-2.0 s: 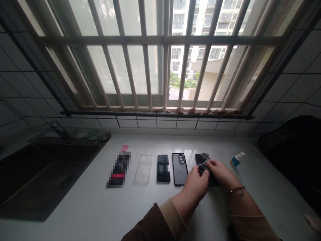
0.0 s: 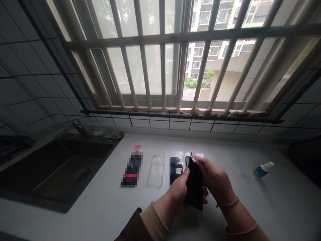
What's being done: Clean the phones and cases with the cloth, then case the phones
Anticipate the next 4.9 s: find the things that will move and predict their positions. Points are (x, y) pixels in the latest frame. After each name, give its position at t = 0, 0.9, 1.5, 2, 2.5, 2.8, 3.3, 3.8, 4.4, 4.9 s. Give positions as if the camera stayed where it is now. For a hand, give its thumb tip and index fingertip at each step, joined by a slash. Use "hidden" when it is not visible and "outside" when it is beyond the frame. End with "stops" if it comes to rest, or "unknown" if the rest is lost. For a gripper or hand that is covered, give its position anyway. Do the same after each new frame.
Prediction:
small grey cleaning cloth: (196, 159) (183, 166) (177, 182) (205, 155) (182, 171) (181, 181) (205, 159) (184, 167) (196, 165) (191, 162)
large dark grey phone: (195, 183) (186, 176) (175, 169) (193, 183) (177, 169) (171, 164) (184, 174) (174, 164) (181, 173) (186, 179)
left hand: (186, 168)/(205, 178) (178, 160)/(194, 162) (167, 157)/(179, 157) (185, 162)/(204, 176) (170, 158)/(183, 161) (163, 155)/(174, 154) (180, 159)/(193, 165) (166, 155)/(179, 156) (181, 159)/(183, 160) (185, 163)/(187, 161)
right hand: (199, 164)/(195, 159) (190, 174)/(180, 169) (183, 190)/(175, 192) (209, 159)/(204, 155) (190, 178)/(181, 177) (189, 188)/(181, 187) (211, 156)/(205, 154) (190, 175)/(183, 169) (203, 162)/(196, 160) (197, 170)/(189, 163)

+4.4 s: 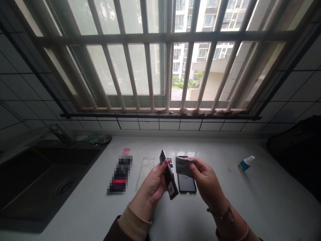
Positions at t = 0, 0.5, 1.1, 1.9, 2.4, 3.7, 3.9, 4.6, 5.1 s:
small grey cleaning cloth: (184, 166) (178, 163) (171, 182) (175, 167) (166, 188) (165, 186) (163, 189) (174, 178) (163, 192)
large dark grey phone: (169, 175) (175, 180) (159, 166) (173, 186) (164, 175) (164, 175) (158, 174) (153, 169) (144, 165)
left hand: (169, 160)/(171, 161) (174, 164)/(176, 162) (154, 155)/(160, 154) (168, 161)/(182, 166) (156, 157)/(170, 161) (156, 157)/(169, 164) (148, 157)/(160, 160) (137, 163)/(152, 153) (125, 164)/(139, 154)
right hand: (190, 163)/(184, 161) (184, 170)/(176, 164) (178, 184)/(171, 183) (180, 174)/(170, 169) (172, 195)/(164, 196) (170, 191)/(160, 192) (168, 199)/(157, 200) (173, 172)/(171, 173) (167, 183)/(162, 185)

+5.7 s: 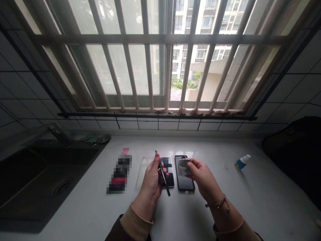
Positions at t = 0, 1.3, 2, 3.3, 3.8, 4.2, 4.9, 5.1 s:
small grey cleaning cloth: (184, 167) (167, 147) (170, 147) stops
large dark grey phone: (163, 175) (173, 188) (176, 181) (185, 171) (184, 171) (184, 171) (185, 169) (186, 167)
black phone case: (185, 177) (185, 177) (185, 177) (185, 177) (188, 172) (188, 172) (189, 171) (190, 168)
left hand: (159, 155)/(162, 159) (174, 164)/(175, 166) unknown
right hand: (186, 161)/(183, 162) (168, 143)/(169, 140) (182, 165)/(178, 175) (191, 165)/(189, 166) (190, 166)/(190, 166) (189, 166)/(190, 166) (187, 164)/(189, 164) (187, 161)/(189, 160)

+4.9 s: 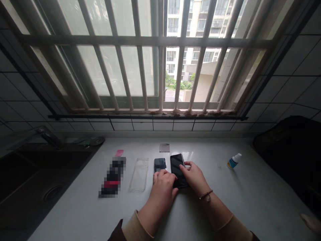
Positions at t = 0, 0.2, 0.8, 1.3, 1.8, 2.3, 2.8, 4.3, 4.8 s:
large dark grey phone: (179, 170) (179, 168) (168, 187) (165, 177) (166, 176) (161, 171) (160, 169) (188, 170) (188, 170)
black phone case: (179, 171) (179, 169) (168, 188) (164, 177) (166, 176) (161, 171) (160, 170) (188, 170) (188, 171)
left hand: (176, 190)/(178, 182) (180, 187)/(177, 175) (161, 161)/(161, 161) (150, 157)/(149, 156) (151, 158)/(152, 157) (144, 158)/(146, 156) (143, 157)/(145, 155) (153, 169)/(147, 164) (167, 182)/(157, 167)
right hand: (181, 165)/(183, 165) (181, 162)/(183, 161) (169, 183)/(168, 173) (180, 171)/(177, 188) (180, 168)/(177, 182) (180, 169)/(173, 183) (172, 175)/(170, 176) (184, 175)/(192, 168) (182, 172)/(190, 161)

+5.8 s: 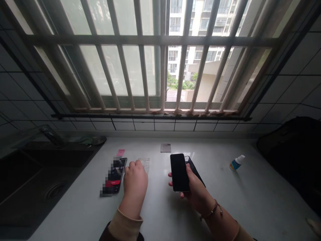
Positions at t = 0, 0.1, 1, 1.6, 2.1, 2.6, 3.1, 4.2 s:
smaller light-edged phone: (180, 173) (179, 174) (181, 179) (176, 182) (176, 182) (179, 176) (169, 169) (167, 166)
clear phone case: (142, 169) (142, 169) (164, 173) (160, 167) (163, 167) (175, 181) (168, 173) (166, 170)
left hand: (140, 167)/(140, 166) (134, 170)/(137, 168) (164, 168)/(157, 157) (161, 169)/(152, 158) (166, 166)/(156, 158) (175, 171)/(174, 163) (165, 167)/(165, 161) (161, 163)/(164, 161)
right hand: (186, 163)/(175, 166) (186, 163)/(175, 166) (182, 166)/(176, 164) (178, 169)/(174, 166) (178, 168)/(173, 168) (184, 167)/(179, 164) (178, 173)/(173, 166) (172, 181)/(170, 169)

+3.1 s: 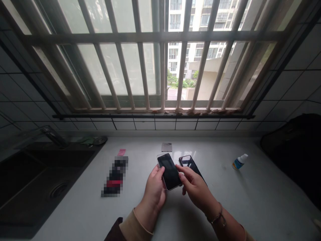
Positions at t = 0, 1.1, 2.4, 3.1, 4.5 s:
smaller light-edged phone: (169, 171) (167, 169) (171, 172) (170, 185) (167, 185)
clear phone case: (169, 173) (167, 171) (172, 173) (170, 185) (167, 186)
left hand: (166, 167)/(166, 161) (162, 162)/(165, 160) (166, 165)/(166, 160) (164, 162)/(165, 162) (172, 173)/(162, 164)
right hand: (179, 173)/(174, 165) (173, 181)/(171, 169) (167, 190)/(170, 177) (175, 177)/(173, 190) (170, 181)/(170, 191)

